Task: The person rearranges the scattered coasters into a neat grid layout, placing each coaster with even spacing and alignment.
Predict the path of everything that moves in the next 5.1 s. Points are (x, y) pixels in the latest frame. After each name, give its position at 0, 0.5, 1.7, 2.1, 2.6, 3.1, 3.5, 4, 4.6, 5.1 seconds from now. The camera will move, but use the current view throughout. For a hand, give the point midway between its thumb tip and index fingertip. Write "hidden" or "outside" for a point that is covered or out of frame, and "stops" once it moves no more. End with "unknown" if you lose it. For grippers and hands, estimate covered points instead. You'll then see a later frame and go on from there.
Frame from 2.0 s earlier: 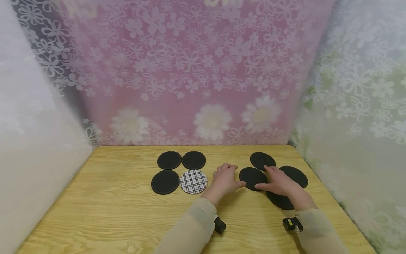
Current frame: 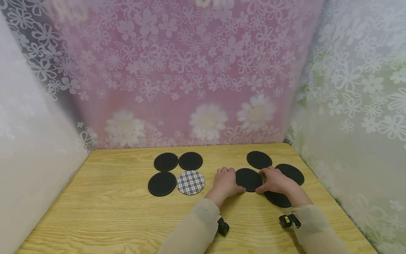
black round coaster: (249, 180) (248, 179) (226, 173) (220, 175) (220, 177) (219, 179) (218, 180) stops
left hand: (243, 182) (243, 181) (222, 174) (215, 177) (216, 179) (214, 182) stops
right hand: (261, 182) (260, 181) (237, 175) (232, 177) (232, 178) stops

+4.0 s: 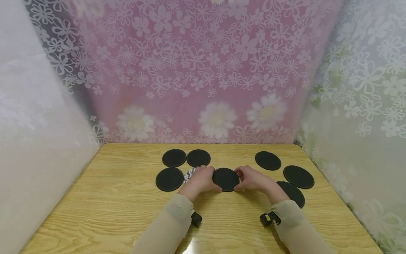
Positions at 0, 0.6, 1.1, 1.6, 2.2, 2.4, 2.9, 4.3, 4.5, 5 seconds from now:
black round coaster: (268, 161) (268, 161) (268, 161) (268, 161) (268, 161) (268, 161) (268, 161) (263, 162) (259, 166) (259, 166)
left hand: (222, 182) (222, 182) (222, 181) (224, 171) (235, 164) (239, 161) (248, 157) (252, 161) (253, 164) (256, 170)
right hand: (238, 181) (238, 181) (238, 180) (244, 174) (262, 166) (267, 164) (274, 162) (272, 164) (270, 167) (272, 169)

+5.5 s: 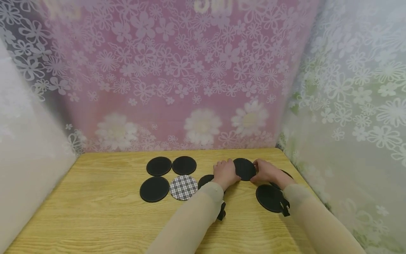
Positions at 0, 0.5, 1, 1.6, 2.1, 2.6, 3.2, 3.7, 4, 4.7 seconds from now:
black round coaster: (244, 169) (238, 163) (225, 161) (212, 160) (210, 162) (208, 164) stops
left hand: (240, 172) (235, 164) (222, 162) (210, 163) (207, 165) (206, 166) (206, 166) (207, 165) (211, 166) (225, 173)
right hand: (255, 173) (250, 167) (237, 164) (224, 163) (221, 164) (220, 165) (220, 165) (220, 165) (224, 164) (240, 173)

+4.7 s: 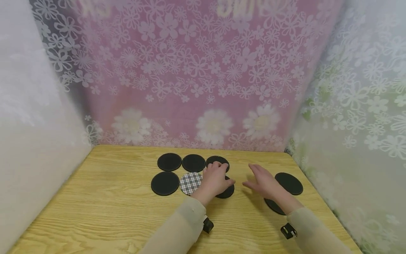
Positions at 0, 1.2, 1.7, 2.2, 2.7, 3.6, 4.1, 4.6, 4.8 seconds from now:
black round coaster: (279, 202) (279, 202) (279, 202) (279, 203) (278, 203) (279, 202) (277, 199) (265, 187) (258, 185)
left hand: (236, 172) (255, 183) (268, 190) (274, 199) (274, 203) (274, 203) (272, 200) (259, 188) (253, 186)
right hand: (250, 173) (284, 184) (294, 190) (293, 202) (290, 205) (292, 206) (290, 201) (278, 189) (271, 188)

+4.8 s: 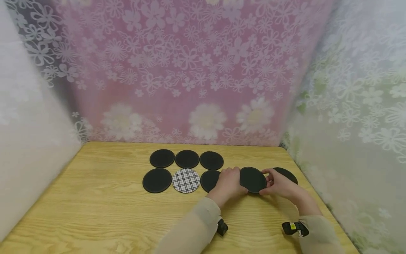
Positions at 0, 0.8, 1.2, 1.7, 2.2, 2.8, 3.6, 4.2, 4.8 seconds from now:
black round coaster: (252, 180) (244, 176) (243, 179) (241, 181) stops
left hand: (247, 181) (239, 178) (239, 182) (238, 181) (238, 181) (238, 182) (242, 178) (252, 176) (276, 178)
right hand: (265, 182) (255, 178) (254, 181) (253, 182) (252, 182) (252, 182) (268, 174) (294, 174) (294, 184)

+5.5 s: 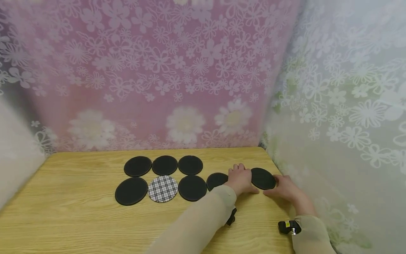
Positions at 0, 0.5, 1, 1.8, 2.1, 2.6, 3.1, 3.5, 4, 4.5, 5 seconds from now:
black round coaster: (263, 179) (262, 180) (261, 179) (241, 163) (230, 159) (218, 159) (216, 162) stops
left hand: (258, 185) (258, 184) (258, 180) (238, 165) (227, 160) (216, 159) (214, 164) stops
right hand: (273, 183) (274, 185) (273, 184) (253, 165) (242, 160) (231, 159) (229, 161) stops

